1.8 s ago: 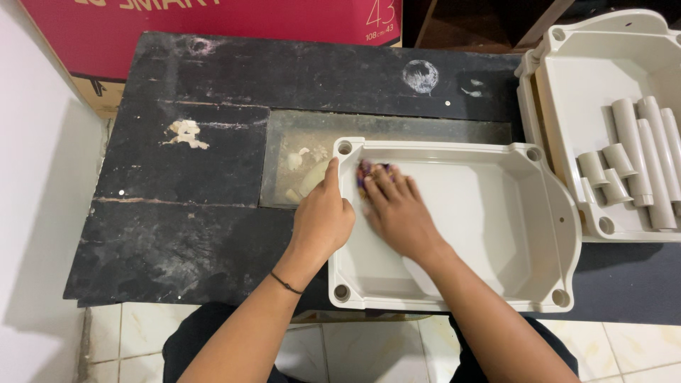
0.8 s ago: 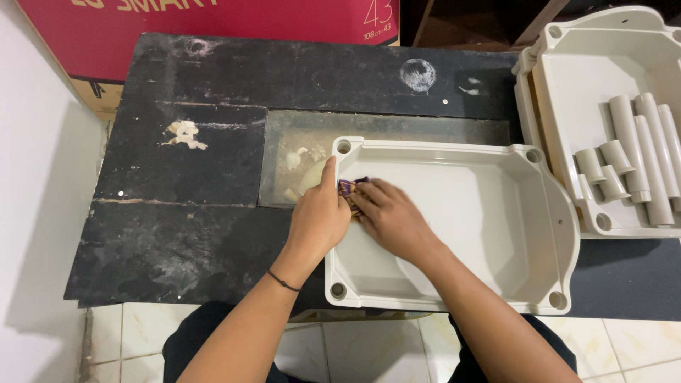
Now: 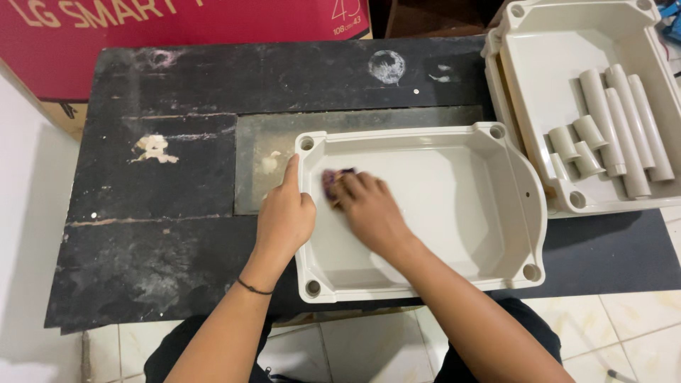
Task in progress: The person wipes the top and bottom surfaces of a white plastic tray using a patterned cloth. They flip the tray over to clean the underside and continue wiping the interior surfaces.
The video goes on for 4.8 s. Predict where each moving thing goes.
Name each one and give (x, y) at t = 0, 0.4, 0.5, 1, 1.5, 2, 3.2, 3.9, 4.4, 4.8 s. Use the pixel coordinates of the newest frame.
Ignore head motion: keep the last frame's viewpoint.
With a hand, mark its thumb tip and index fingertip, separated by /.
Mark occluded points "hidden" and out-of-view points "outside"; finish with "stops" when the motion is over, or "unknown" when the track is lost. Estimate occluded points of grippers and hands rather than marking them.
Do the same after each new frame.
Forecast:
white plastic tray: (418, 211) (421, 206) (420, 210) (421, 214) (415, 198) (407, 188) (400, 182) stops
purple patterned cloth: (338, 186) (357, 173) (335, 189) (325, 201) (326, 215) (330, 214) (321, 230) (341, 212) (338, 208) (343, 200)
left hand: (300, 195)/(292, 155) (303, 197)/(292, 156) (303, 196)/(293, 155) (305, 194)/(293, 154) (300, 189)/(287, 151) (294, 181)/(282, 147) (287, 182)/(271, 141) (289, 179)/(273, 138) (289, 179)/(274, 137) (284, 175)/(274, 132)
right hand: (349, 207)/(340, 184) (353, 198)/(353, 175) (341, 212)/(337, 188) (337, 220)/(330, 199) (333, 230)/(329, 209) (339, 231)/(331, 210) (339, 240)/(319, 231) (362, 222)/(339, 219) (355, 227)/(333, 217) (347, 220)/(340, 201)

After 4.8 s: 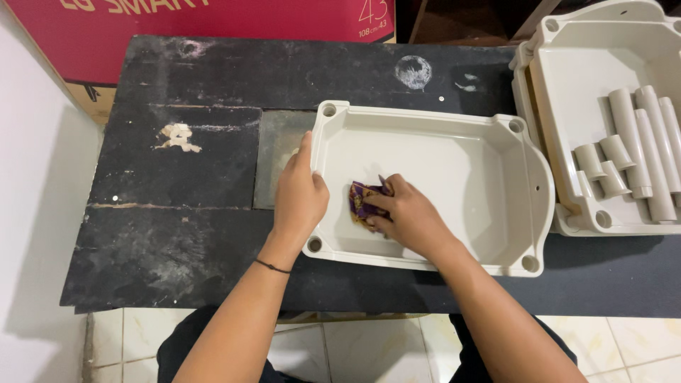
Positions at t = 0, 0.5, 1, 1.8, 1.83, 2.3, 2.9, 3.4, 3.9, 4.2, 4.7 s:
white plastic tray: (427, 189) (403, 203) (400, 221) (411, 223) (412, 224) (412, 223) (412, 216) (399, 234) (416, 223) stops
purple patterned cloth: (368, 203) (374, 206) (334, 236) (356, 224) (357, 226) (362, 251) (338, 219) (371, 181) (368, 174) (336, 202) (341, 197)
left hand: (313, 174)/(306, 132) (302, 174)/(281, 129) (293, 178)/(293, 131) (305, 180)/(278, 157) (305, 181)/(277, 157) (313, 212)/(275, 167) (310, 187)/(298, 165) (302, 193)/(285, 169) (314, 190)/(317, 162) (313, 188)/(323, 169) (312, 186)/(321, 162)
right hand: (371, 224)/(366, 204) (374, 229)/(367, 204) (350, 258)/(337, 232) (362, 252)/(363, 223) (359, 253)/(362, 225) (384, 258)/(362, 236) (350, 249)/(332, 219) (383, 205)/(374, 169) (386, 202)/(375, 166) (359, 221)/(345, 193) (358, 223)/(348, 189)

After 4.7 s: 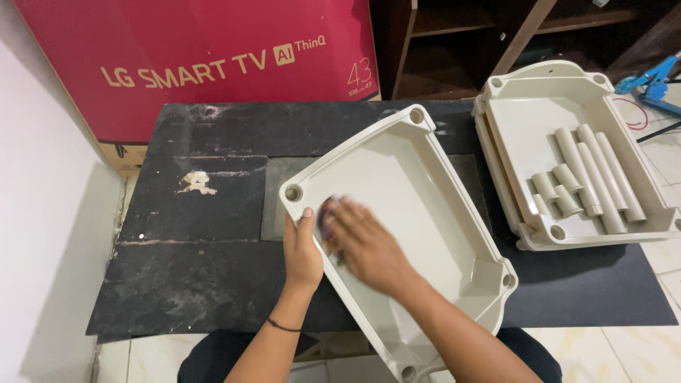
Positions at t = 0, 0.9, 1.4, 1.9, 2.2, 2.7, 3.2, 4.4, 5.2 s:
white plastic tray: (398, 240) (392, 238) (395, 263) (393, 264) (396, 257) (395, 259) (386, 258) (389, 254) (392, 253)
purple patterned cloth: (331, 220) (343, 209) (357, 208) (354, 204) (365, 198) (372, 203) (412, 199) (407, 197) (340, 225)
left hand: (307, 210)/(314, 192) (305, 196)/(313, 185) (317, 193)/(325, 184) (308, 203)/(315, 184) (316, 209)/(320, 183) (317, 204)/(316, 183) (311, 203)/(312, 182) stops
right hand: (347, 242)/(337, 212) (357, 232)/(345, 205) (360, 236)/(355, 207) (355, 235)/(350, 205) (372, 224)/(364, 195) (379, 230)/(367, 204) (401, 217)/(406, 194) (415, 217)/(411, 192) (351, 242)/(348, 223)

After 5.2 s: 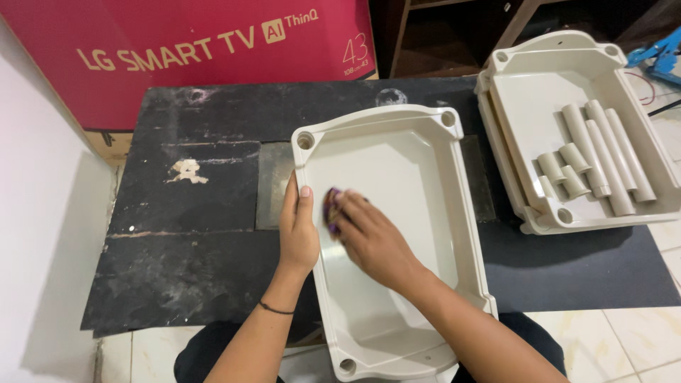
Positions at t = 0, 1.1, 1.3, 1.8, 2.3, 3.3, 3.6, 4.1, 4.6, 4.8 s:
white plastic tray: (390, 239) (382, 236) (382, 237) (381, 229) (382, 231) (377, 227) (361, 223) (362, 223) (363, 222) (367, 218)
purple patterned cloth: (335, 212) (352, 210) (368, 202) (357, 198) (346, 203) (341, 213) (393, 193) (386, 186) (377, 208) (391, 192)
left hand: (304, 187)/(306, 163) (296, 182)/(299, 160) (296, 182)/(297, 159) (293, 179)/(293, 155) (293, 179)/(295, 156) (288, 177)/(291, 153) (275, 176)/(274, 150) (276, 175)/(273, 150) (276, 174)/(271, 149) (281, 176)/(279, 150)
right hand: (348, 229)/(343, 209) (360, 231)/(355, 207) (360, 227)/(365, 199) (360, 224)/(359, 200) (338, 248)/(339, 207) (340, 252)/(340, 213) (371, 220)/(384, 188) (365, 225)/(376, 187) (368, 243)/(379, 203) (367, 227)/(382, 189)

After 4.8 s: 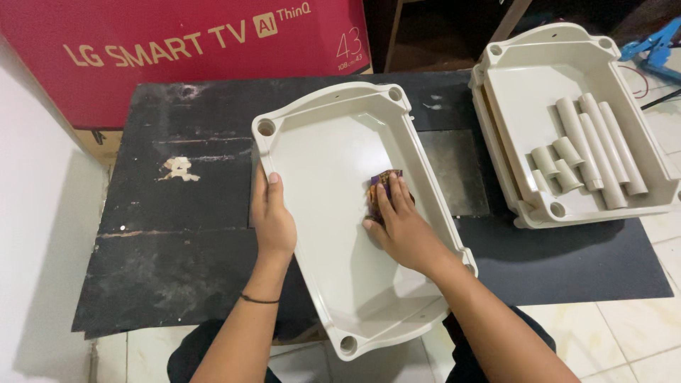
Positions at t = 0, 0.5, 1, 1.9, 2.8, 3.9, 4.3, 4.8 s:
white plastic tray: (362, 217) (359, 209) (356, 202) (355, 195) (354, 193) (349, 196) (350, 196) (352, 207)
purple patterned cloth: (386, 190) (375, 192) (364, 193) (339, 205) (334, 212) (387, 174) (385, 171) (391, 188)
left hand: (275, 175)/(272, 148) (271, 172)/(271, 143) (267, 174)/(270, 146) (269, 175)/(269, 146) (267, 179)/(264, 149) (293, 185)/(256, 151) (293, 187)/(257, 150) (292, 191)/(264, 154)
right hand: (362, 226)/(377, 187) (354, 231)/(367, 190) (355, 231)/(354, 192) (352, 237)/(336, 208) (346, 242)/(336, 213) (368, 207)/(380, 172) (373, 198)/(384, 165) (376, 209)/(391, 182)

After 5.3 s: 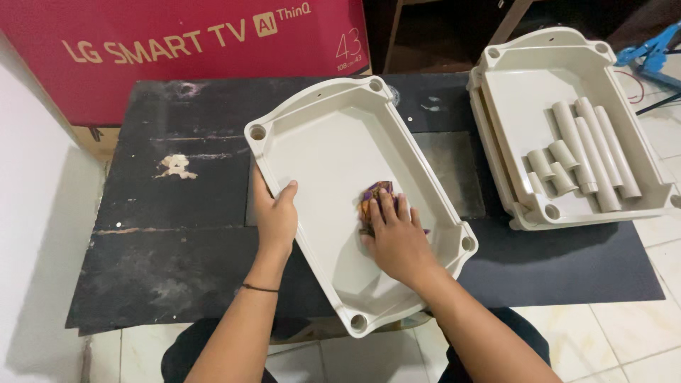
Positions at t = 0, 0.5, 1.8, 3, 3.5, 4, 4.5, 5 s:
white plastic tray: (358, 204) (377, 210) (376, 185) (360, 177) stops
purple patterned cloth: (377, 204) (379, 213) (337, 214) (369, 193) (387, 194) (399, 186) (399, 191) (358, 219)
left hand: (293, 182)/(268, 152) (314, 218)/(282, 187) (313, 186)/(286, 154) (302, 186)/(276, 156) (305, 181)/(274, 148) stops
right hand: (361, 239)/(371, 202) (366, 239)/(373, 211) (346, 250)/(332, 220) (365, 223)/(362, 194) (384, 214)/(381, 190) (396, 206)/(392, 183) (405, 211)/(403, 184) (366, 237)/(361, 208)

